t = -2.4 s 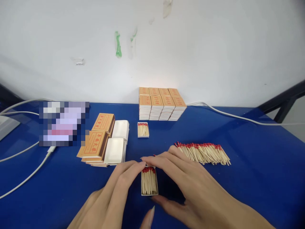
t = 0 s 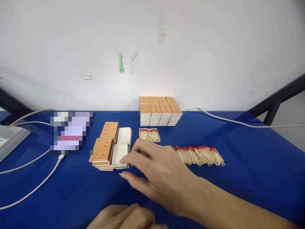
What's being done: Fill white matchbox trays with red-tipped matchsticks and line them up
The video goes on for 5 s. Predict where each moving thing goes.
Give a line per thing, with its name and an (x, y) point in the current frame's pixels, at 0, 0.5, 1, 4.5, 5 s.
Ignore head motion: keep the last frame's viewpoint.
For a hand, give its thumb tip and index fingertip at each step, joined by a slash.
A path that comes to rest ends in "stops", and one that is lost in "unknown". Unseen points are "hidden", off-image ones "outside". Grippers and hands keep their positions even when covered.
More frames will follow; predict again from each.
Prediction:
empty white matchbox tray: (120, 155) (120, 154) (152, 195) hidden hidden
right hand: (124, 170)/(125, 165) (130, 162)/(129, 165) (174, 199)/(170, 211) (164, 156)/(167, 161) (164, 154)/(166, 160)

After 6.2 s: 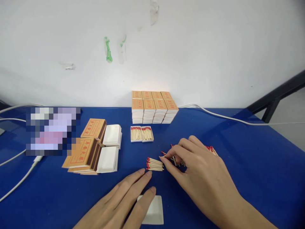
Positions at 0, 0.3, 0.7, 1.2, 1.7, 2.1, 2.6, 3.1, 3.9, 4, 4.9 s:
red-tipped matchstick: (166, 155) (167, 154) (170, 153) (165, 151) (160, 152) (149, 157) (149, 157) (155, 156) hidden hidden hidden
red-tipped matchstick: hidden hidden hidden hidden hidden hidden hidden hidden (170, 152) (170, 152) (158, 157)
left hand: (144, 221)/(153, 189) (146, 226)/(153, 190) (144, 222)/(154, 190) (139, 218)/(153, 190) outside/(152, 190) outside/(153, 190) (147, 228)/(153, 190) (146, 225)/(154, 190) (146, 225)/(153, 190) (144, 223)/(153, 191) (147, 228)/(153, 190)
right hand: (168, 154)/(174, 164) (165, 152)/(176, 163) (165, 151)/(175, 155) (168, 150)/(169, 155) (166, 151)/(161, 152) (160, 152)/(158, 158) (156, 152)/(155, 158) (160, 151)/(159, 159) (172, 151)/(175, 157) (172, 151)/(176, 157) (161, 151)/(162, 158)

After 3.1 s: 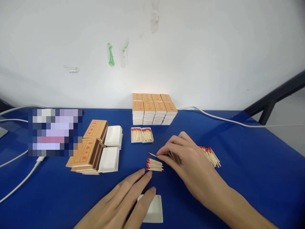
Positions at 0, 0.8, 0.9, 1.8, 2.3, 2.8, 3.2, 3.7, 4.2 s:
red-tipped matchstick: hidden (169, 152) (169, 152) (158, 157) (155, 158) (155, 158) hidden hidden hidden
red-tipped matchstick: hidden hidden hidden hidden hidden (169, 150) (154, 157) (157, 155) hidden
red-tipped matchstick: hidden hidden hidden hidden hidden hidden hidden (165, 154) (157, 158)
right hand: (160, 152)/(158, 159) (172, 151)/(175, 158) (172, 151)/(175, 158) (161, 151)/(162, 158) (161, 150)/(161, 157) (169, 148)/(172, 154) (158, 152)/(157, 158) (167, 152)/(170, 159) (162, 149)/(165, 158)

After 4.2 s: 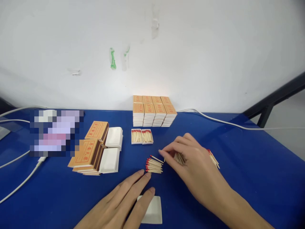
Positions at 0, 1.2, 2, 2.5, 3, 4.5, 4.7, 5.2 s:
left hand: (147, 227)/(152, 190) (144, 219)/(153, 189) (140, 216)/(153, 189) (140, 214)/(153, 188) (143, 219)/(153, 189) (138, 216)/(154, 191) (141, 218)/(153, 191) (142, 218)/(152, 192)
right hand: (162, 151)/(165, 159) (173, 152)/(178, 162) (177, 152)/(181, 164) (180, 152)/(183, 167) (173, 154)/(175, 164) (180, 152)/(179, 162) stops

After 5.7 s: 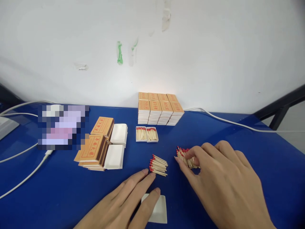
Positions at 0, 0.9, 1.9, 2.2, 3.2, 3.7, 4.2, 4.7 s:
red-tipped matchstick: hidden (179, 154) (161, 156) (161, 156) hidden hidden hidden hidden
red-tipped matchstick: hidden hidden hidden hidden hidden hidden (178, 160) (160, 161)
left hand: (147, 214)/(158, 189) (144, 215)/(157, 191) (145, 217)/(156, 192) (146, 217)/(156, 190) (147, 221)/(157, 192) (152, 228)/(157, 190) (141, 213)/(158, 192) (146, 220)/(157, 191)
right hand: (186, 154)/(191, 168) (181, 152)/(188, 163) (160, 149)/(166, 155) (160, 147)/(163, 155) (162, 150)/(165, 157) (170, 148)/(171, 154) (181, 155)/(184, 167) (164, 156)/(165, 165)

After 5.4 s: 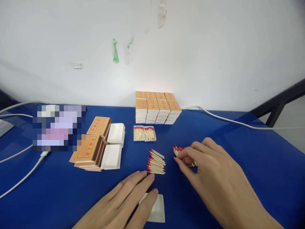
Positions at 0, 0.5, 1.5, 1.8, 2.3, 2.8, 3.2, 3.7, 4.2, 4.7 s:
red-tipped matchstick: hidden hidden hidden (179, 154) (177, 152) (158, 166) (156, 167) (157, 166) hidden hidden
left hand: (141, 216)/(156, 192) (137, 216)/(155, 190) (143, 223)/(154, 191) (142, 221)/(155, 191) (145, 218)/(155, 189) (144, 221)/(155, 189) (145, 219)/(155, 188) (144, 220)/(154, 191) (142, 216)/(155, 190) (141, 218)/(154, 191)
right hand: (181, 154)/(183, 165) (183, 154)/(184, 166) (181, 149)/(186, 159) (184, 152)/(188, 164) (183, 153)/(187, 166) (164, 163)/(166, 174) (163, 163)/(163, 172) (165, 160)/(165, 172) (167, 169)/(171, 176) (168, 161)/(171, 171)

